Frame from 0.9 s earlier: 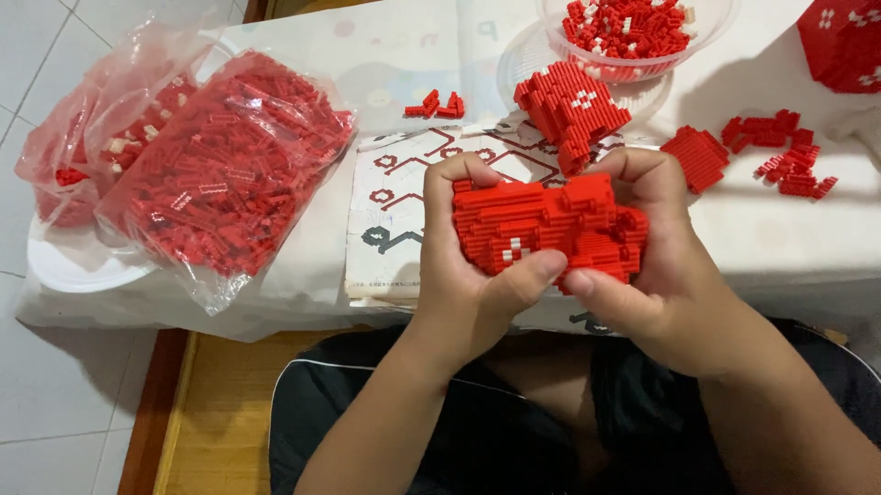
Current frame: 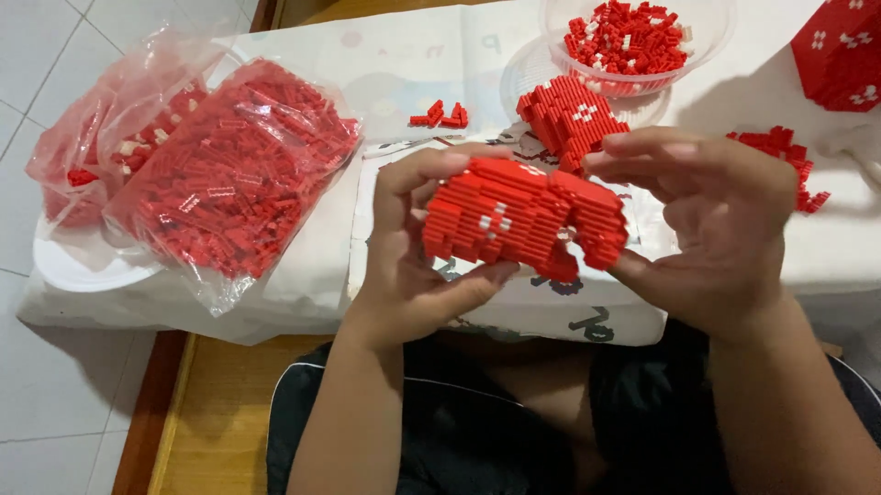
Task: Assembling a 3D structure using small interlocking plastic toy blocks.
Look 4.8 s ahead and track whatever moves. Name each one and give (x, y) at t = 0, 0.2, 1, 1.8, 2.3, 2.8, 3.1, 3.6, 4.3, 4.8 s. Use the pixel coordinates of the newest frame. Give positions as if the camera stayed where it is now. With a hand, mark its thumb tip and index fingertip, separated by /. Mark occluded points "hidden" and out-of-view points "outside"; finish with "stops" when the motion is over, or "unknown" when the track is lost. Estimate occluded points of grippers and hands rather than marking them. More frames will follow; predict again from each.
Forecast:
large red block assembly with white flower marks: (498, 213) (491, 209) (498, 161) (539, 152) (529, 176) (482, 163) (512, 212) (517, 223) stops
small red block assembly: (599, 227) (579, 223) (551, 220) (552, 227) (558, 243) (539, 207) (591, 239) (596, 243) (602, 249) (603, 247)
left hand: (514, 269)/(463, 166) (496, 261)/(457, 162) (476, 206)/(451, 121) (468, 197)/(466, 124) (518, 213)/(487, 133) (487, 192)/(439, 145) (533, 253)/(480, 161) (558, 267)/(499, 192) (556, 275)/(502, 198) (556, 271)/(507, 200)
right hand: (585, 258)/(652, 158) (578, 269)/(603, 168) (548, 259)/(565, 182) (576, 219)/(531, 195) (586, 210)/(538, 237) (552, 261)/(536, 178) (560, 273)/(556, 200) (562, 284)/(563, 214) stops

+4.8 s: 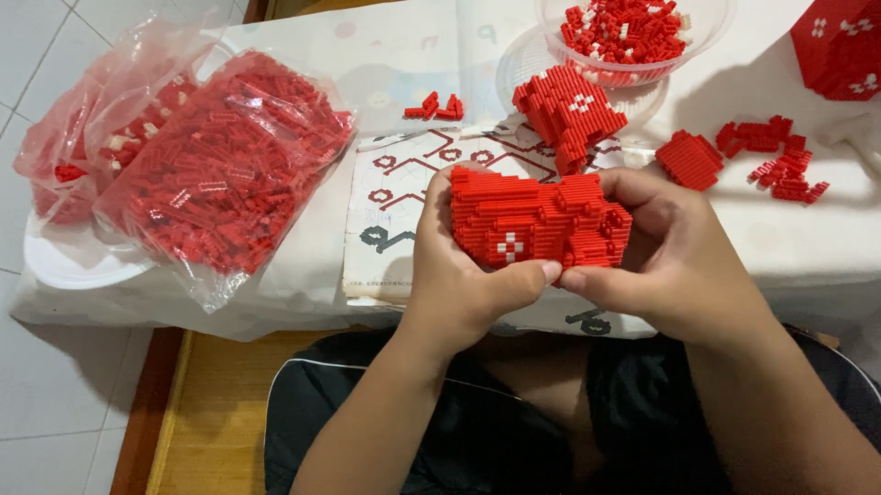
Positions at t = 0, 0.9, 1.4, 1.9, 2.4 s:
large red block assembly with white flower marks: (512, 220) (510, 217) (513, 216) (501, 217) (484, 197)
small red block assembly: (599, 239) (596, 240) (603, 236) (623, 229) (626, 285)
left hand: (551, 264)/(502, 192) (539, 255)/(521, 203) (567, 279)/(527, 197) (549, 271)/(517, 196) (482, 210)/(462, 148)
right hand: (562, 280)/(562, 210) (559, 279)/(570, 193) (575, 273)/(585, 188) (610, 270)/(596, 182) (609, 335)/(572, 228)

